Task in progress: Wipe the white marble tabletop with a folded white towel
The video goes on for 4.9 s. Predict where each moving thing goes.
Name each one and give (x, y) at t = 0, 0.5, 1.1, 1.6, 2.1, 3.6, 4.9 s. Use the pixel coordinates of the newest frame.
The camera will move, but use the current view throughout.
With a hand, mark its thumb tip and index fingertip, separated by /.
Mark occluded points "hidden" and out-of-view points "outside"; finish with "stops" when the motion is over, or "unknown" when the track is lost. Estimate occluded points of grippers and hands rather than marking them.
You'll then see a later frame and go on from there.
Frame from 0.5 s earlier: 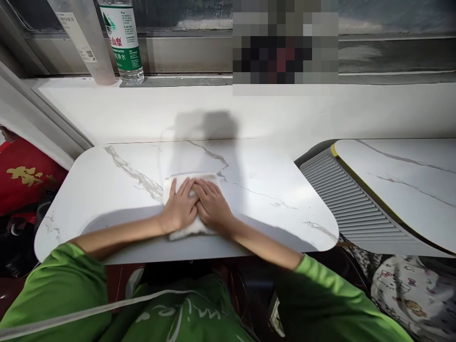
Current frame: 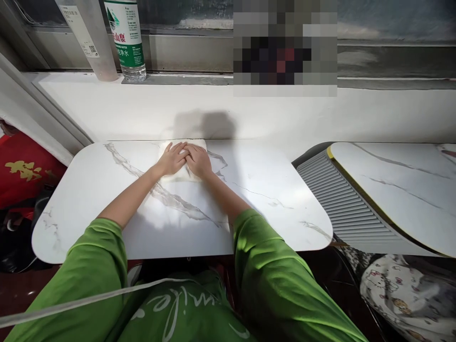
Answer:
folded white towel: (185, 160) (169, 223) (166, 160) (142, 200) (132, 170) (109, 161) (146, 160)
left hand: (184, 158)/(190, 151) (175, 225)/(179, 208) (163, 160)/(170, 152) (140, 197)/(150, 185) (130, 170)/(139, 160) (108, 159)/(118, 152) (144, 158)/(151, 150)
right hand: (188, 155)/(181, 150) (179, 218)/(166, 203) (168, 157)/(163, 148) (143, 194)/(138, 180) (132, 166)/(129, 159) (111, 157)/(111, 148) (148, 155)/(143, 151)

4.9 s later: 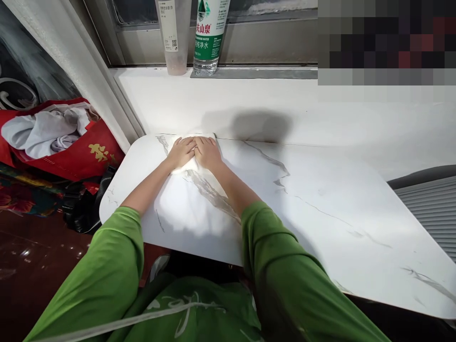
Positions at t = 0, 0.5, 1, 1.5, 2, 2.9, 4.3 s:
folded white towel: (194, 153) (206, 187) (217, 206) (228, 159) (247, 233) (262, 167) (300, 204)
left hand: (193, 151)/(199, 144) (206, 188)/(210, 175) (223, 207)/(230, 191) (227, 157)/(234, 151) (259, 240)/(268, 216) (263, 164)/(268, 155) (314, 207)/(317, 192)
right hand: (197, 148)/(191, 143) (209, 184)/(202, 171) (226, 201)/(216, 189) (233, 155)/(224, 151) (260, 234)/(251, 211) (269, 163)/(258, 153) (319, 205)/(304, 185)

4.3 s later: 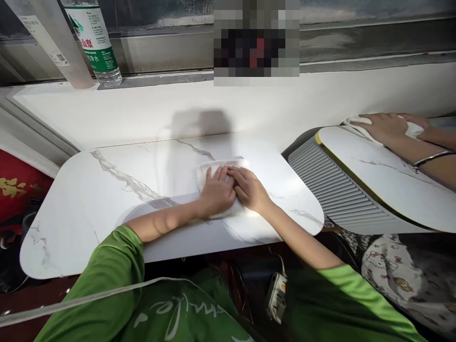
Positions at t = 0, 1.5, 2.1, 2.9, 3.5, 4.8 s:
folded white towel: (224, 188) (275, 207) (241, 149) (242, 214) (206, 150) (183, 159)
left hand: (232, 188)/(234, 174) (285, 208)/(284, 194) (248, 144)/(249, 138) (250, 219)/(253, 200) (206, 145)/(211, 139) (179, 155)/(181, 145)
right hand: (235, 185)/(222, 172) (288, 203)/(272, 189) (249, 143)/(239, 137) (253, 216)/(240, 196) (211, 144)/(204, 140) (184, 154)/(182, 145)

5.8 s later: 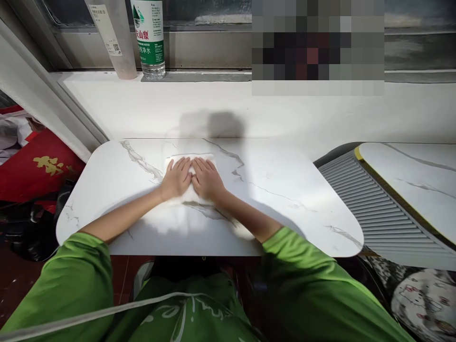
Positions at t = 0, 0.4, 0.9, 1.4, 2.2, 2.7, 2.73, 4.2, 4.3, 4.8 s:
folded white towel: (190, 179) (187, 163) (169, 227) (168, 158) (104, 220) (117, 171) (121, 167) (164, 164) (165, 165) (191, 218)
left hand: (189, 172)/(193, 162) (185, 157)/(190, 149) (170, 225)/(173, 204) (165, 156)/(170, 147) (102, 215)/(110, 197) (116, 168)/(121, 160) (119, 165)/(125, 157) (159, 163)/(164, 154) (163, 161)/(168, 153) (190, 214)/(191, 197)
right hand: (194, 175)/(192, 161) (189, 159)/(189, 148) (172, 227)/(170, 203) (170, 155)/(169, 147) (101, 219)/(106, 197) (116, 169)/(120, 157) (120, 166)/(123, 154) (166, 163)/(163, 153) (169, 162)/(166, 152) (193, 218)/(188, 199)

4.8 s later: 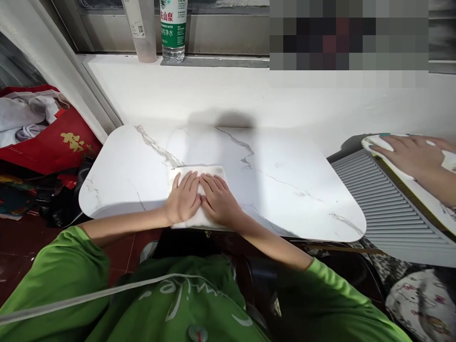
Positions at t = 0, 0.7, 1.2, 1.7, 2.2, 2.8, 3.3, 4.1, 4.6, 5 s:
folded white towel: (199, 198) (210, 154) (219, 180) (236, 194) (236, 151) (265, 204) (258, 150) (314, 200) (285, 145) (280, 169)
left hand: (198, 193)/(200, 178) (207, 150)/(211, 142) (218, 175)/(220, 163) (237, 191)/(238, 175) (234, 147)/(236, 138) (270, 205)/(269, 187) (259, 145)/(260, 135) (324, 197)/(321, 184) (290, 138)/(291, 130) (291, 164)/(290, 154)
right hand: (201, 197)/(197, 180) (213, 152)/(208, 142) (222, 178)/(218, 164) (241, 192)/(234, 174) (238, 149)/(233, 138) (274, 206)/(267, 185) (264, 147)/(257, 136) (327, 195)/(314, 174) (293, 139)/(284, 128) (290, 167)/(284, 151)

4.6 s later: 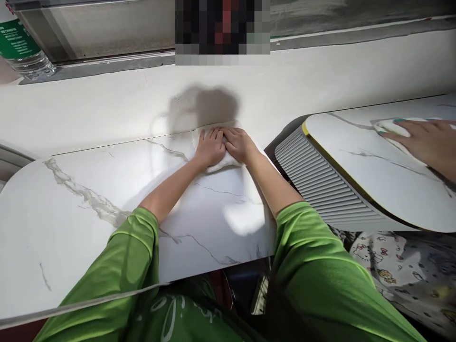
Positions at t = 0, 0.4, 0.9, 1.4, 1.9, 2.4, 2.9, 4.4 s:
folded white towel: (220, 149) (217, 179) (210, 233) (185, 161) (176, 207) (157, 237) (148, 166) (117, 177)
left hand: (221, 142)/(222, 132) (222, 175)/(222, 161) (215, 232)/(215, 210) (184, 157)/(188, 147) (175, 205)/(180, 187) (154, 232)/(159, 211) (140, 161)/(147, 152) (111, 176)/(118, 163)
right hand: (225, 142)/(215, 131) (225, 176)/(217, 158) (216, 232)/(205, 205) (189, 158)/(183, 145) (180, 205)/(176, 184) (159, 233)/(155, 208) (147, 162)/(144, 150) (116, 176)/(117, 163)

